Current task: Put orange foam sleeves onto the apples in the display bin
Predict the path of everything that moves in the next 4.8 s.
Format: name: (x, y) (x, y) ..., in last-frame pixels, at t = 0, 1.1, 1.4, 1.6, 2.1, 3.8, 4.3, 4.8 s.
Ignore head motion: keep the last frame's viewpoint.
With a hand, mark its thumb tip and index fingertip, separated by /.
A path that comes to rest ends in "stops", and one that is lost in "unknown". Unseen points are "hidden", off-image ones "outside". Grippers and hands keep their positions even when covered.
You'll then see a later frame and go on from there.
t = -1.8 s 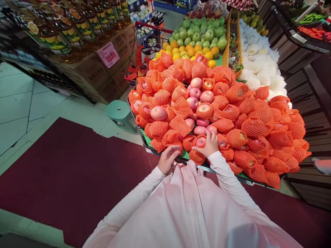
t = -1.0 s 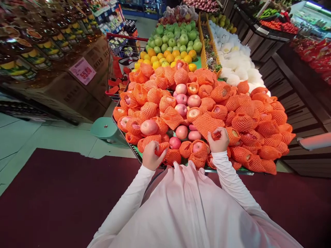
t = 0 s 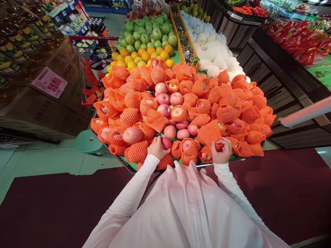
dark red apple: (166, 143) (175, 155) (178, 152) (181, 142) (160, 147) (165, 146) stops
orange foam sleeve: hidden (169, 156) (167, 157) (131, 163) (123, 169) (188, 163) (199, 172) (208, 184)
orange foam sleeve: (209, 132) (193, 123) stops
left hand: (170, 149)/(162, 138) (178, 163)/(172, 151) (172, 161)/(169, 153) (138, 158)/(127, 156) (131, 164)/(118, 162) (186, 165)/(184, 161) (194, 171)/(186, 167) (204, 184)/(207, 185)
right hand: (214, 142)/(216, 145) (181, 159)/(182, 138) (174, 161)/(173, 143) (176, 150)/(180, 133) (159, 156)/(156, 141) (196, 158)/(195, 154) unknown

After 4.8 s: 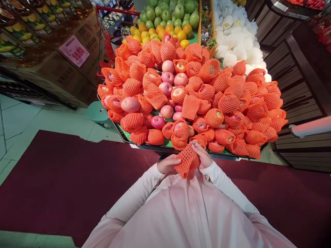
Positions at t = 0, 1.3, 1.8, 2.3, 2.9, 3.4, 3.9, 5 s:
dark red apple: (158, 122) (156, 120) (147, 125) (136, 129) (145, 126) (165, 131) (170, 126) (158, 120)
orange foam sleeve: (187, 161) (156, 129) (149, 133) (138, 131) (146, 128) (165, 133) (167, 127) (158, 121)
left hand: (182, 159)/(186, 163) (154, 123)/(155, 118) (149, 122)/(154, 120) (132, 124)/(145, 124) (146, 122)/(153, 123) (163, 123)/(167, 126) (165, 121)/(168, 127) (162, 128)/(160, 117)
right hand: (192, 145)/(189, 145) (162, 124)/(163, 119) (155, 123)/(155, 118) (143, 116)/(145, 121) (149, 133)/(154, 118) (168, 135)/(173, 127) (171, 126)/(174, 121) (167, 121)/(167, 120)

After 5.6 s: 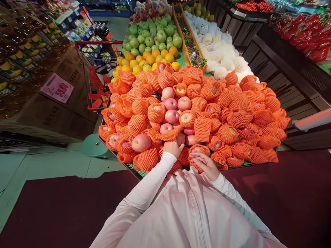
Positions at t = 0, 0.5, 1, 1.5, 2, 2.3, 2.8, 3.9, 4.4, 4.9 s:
orange foam sleeve: (202, 130) (202, 130) (202, 130) (201, 134) (203, 131) (195, 169) (177, 168) (181, 152) (182, 155) (182, 159)
pink-yellow apple: (180, 139) (160, 137) (170, 154) (185, 151) (184, 149) (183, 147) (183, 147) (181, 151) (182, 154) (181, 158)
left hand: (184, 141)/(175, 135) (149, 137)/(154, 132) (179, 162)/(167, 144) (188, 160)/(182, 143) (186, 153)/(182, 140) (184, 156)/(187, 152) (168, 147)/(170, 150) (174, 147)/(176, 146) (175, 150)/(176, 148) (178, 149)/(180, 152)
right hand: (194, 159)/(190, 155) (178, 159)/(178, 146) (191, 144)/(189, 135) (202, 131)/(203, 123) (214, 131)/(215, 131) (192, 156)/(190, 155) (189, 164)/(180, 167) (189, 145)/(186, 143) (187, 146)/(182, 143) unknown

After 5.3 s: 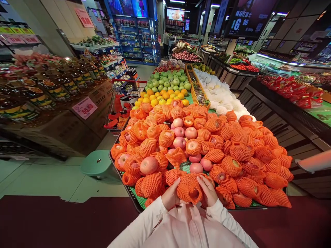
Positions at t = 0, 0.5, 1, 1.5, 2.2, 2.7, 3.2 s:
orange foam sleeve: (189, 189) (191, 193) (188, 189) (190, 185) (191, 186) (201, 184) (197, 192)
pink-yellow apple: (189, 188) (190, 192) (189, 188) (190, 185) (191, 185) (201, 182) (197, 192)
left hand: (180, 178)/(191, 181) (181, 183)/(191, 183) (178, 176)/(189, 176) (179, 179)/(183, 175) (189, 182)/(191, 176) (197, 196)/(190, 192) (192, 212)/(187, 209)
right hand: (197, 179)/(193, 177) (197, 176)/(195, 179) (197, 176)/(192, 177) (198, 187)/(193, 174) (192, 194)/(196, 173) (208, 191)/(206, 173) (199, 194)/(192, 180)

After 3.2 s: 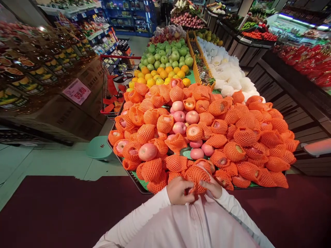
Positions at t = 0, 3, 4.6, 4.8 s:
orange foam sleeve: (197, 178) (175, 146) (177, 148) (177, 148)
pink-yellow apple: (197, 178) (175, 146) (177, 148) (177, 148)
orange foam sleeve: (176, 143) (133, 154) (187, 182) (191, 183)
pink apple: hidden (138, 141) (189, 160) (189, 160)
left hand: (192, 196)/(187, 194) (145, 150)/(135, 139) (183, 173)/(181, 162) (189, 171)/(186, 170)
right hand: (199, 181)/(193, 166) (172, 156)/(174, 140) (192, 173)/(186, 167) (195, 180)/(191, 167)

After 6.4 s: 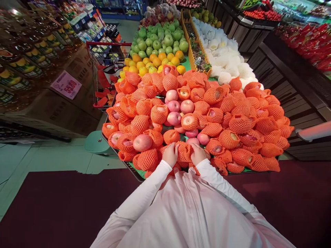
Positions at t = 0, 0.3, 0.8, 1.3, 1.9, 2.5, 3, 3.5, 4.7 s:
orange foam sleeve: (184, 153) (183, 156) (182, 162) (187, 164) (187, 162) (187, 162) (187, 164) (186, 166) (179, 144)
pink apple: (184, 152) (183, 156) (181, 162) (188, 164) (189, 162) (188, 162) (188, 165) (188, 163) (179, 144)
pink apple: (193, 142) (193, 142) (193, 142) (193, 142) (193, 142) (193, 142) (193, 142) (193, 142) (213, 133)
left hand: (178, 145)/(180, 145) (177, 150)/(180, 147) (172, 153)/(177, 150) (176, 151)/(185, 148) (176, 155)/(182, 149) (180, 153)/(181, 150) (184, 153)/(183, 153) (189, 184)/(187, 149) (179, 153)/(178, 136)
right hand: (194, 153)/(187, 144) (192, 157)/(185, 147) (190, 154)/(182, 149) (197, 155)/(191, 153) (197, 150)/(191, 147) (188, 169)/(188, 153) (192, 173)/(187, 158) unknown

